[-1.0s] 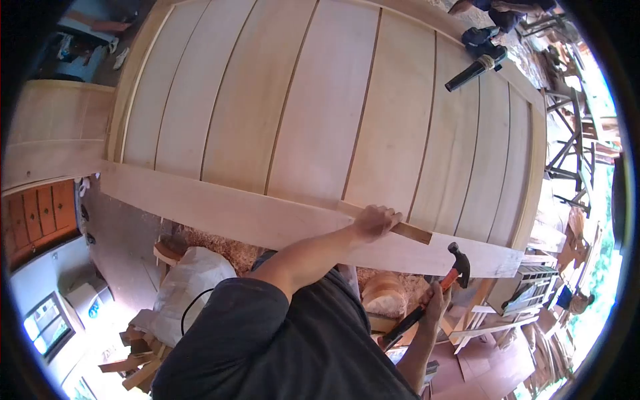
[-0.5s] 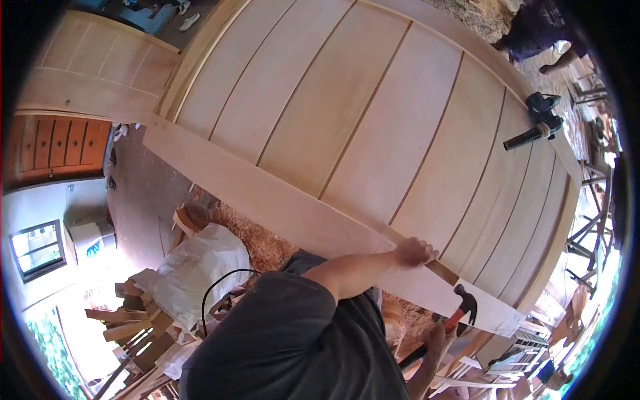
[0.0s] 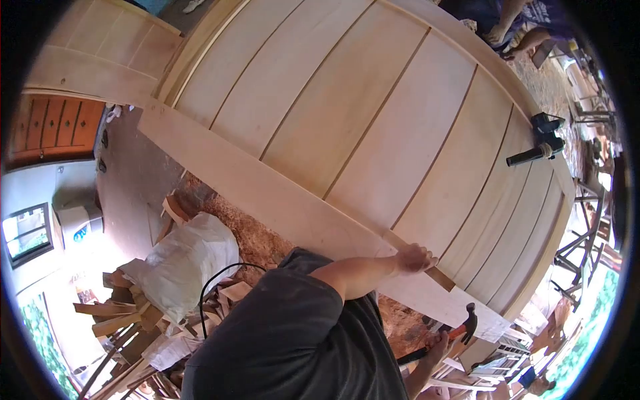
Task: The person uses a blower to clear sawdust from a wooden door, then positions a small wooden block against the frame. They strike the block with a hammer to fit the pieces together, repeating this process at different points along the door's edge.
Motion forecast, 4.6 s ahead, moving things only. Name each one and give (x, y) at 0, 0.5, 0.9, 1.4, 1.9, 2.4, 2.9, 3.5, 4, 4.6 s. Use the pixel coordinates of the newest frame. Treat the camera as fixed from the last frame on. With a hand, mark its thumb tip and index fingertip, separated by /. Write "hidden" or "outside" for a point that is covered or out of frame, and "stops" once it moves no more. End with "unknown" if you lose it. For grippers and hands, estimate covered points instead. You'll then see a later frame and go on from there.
small wooden block: (420, 260) (343, 246) (412, 277) (464, 295) (463, 290) (460, 286) (460, 287) (460, 286) (463, 310) (486, 306)
claw hammer with orange and black handle: (452, 336) (411, 327) (413, 332) (458, 354) (477, 347) (470, 342) (477, 350) (476, 348) (457, 362) (472, 357)
left hand: (426, 265)/(428, 261) (356, 255)/(354, 250) (406, 277)/(407, 270) (466, 298)/(470, 293) (464, 292)/(468, 287) (463, 289)/(465, 285) (463, 289)/(463, 286) (463, 289)/(464, 285) (466, 314)/(467, 312) (488, 307)/(489, 304)
right hand: (445, 331)/(448, 328) (405, 326)/(411, 324) (410, 328)/(414, 329) (458, 349)/(458, 349) (477, 342)/(479, 340) (469, 338)/(470, 336) (475, 341)/(477, 340) (472, 340)/(475, 339) (458, 357)/(459, 358) (472, 353)/(472, 353)

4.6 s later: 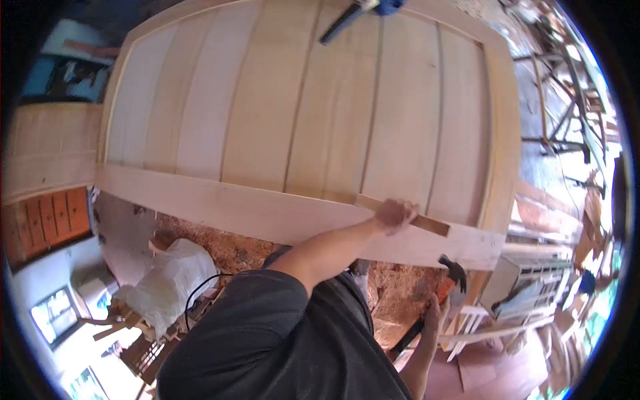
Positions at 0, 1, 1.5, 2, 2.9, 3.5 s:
claw hammer with orange and black handle: (437, 299) (454, 278) (481, 283) (459, 274) (487, 279) (455, 272)
right hand: (433, 292)/(436, 293) (450, 275)/(453, 275) (473, 273)/(475, 271) (453, 270)/(455, 271) (483, 271)/(482, 274) (459, 270)/(462, 271)

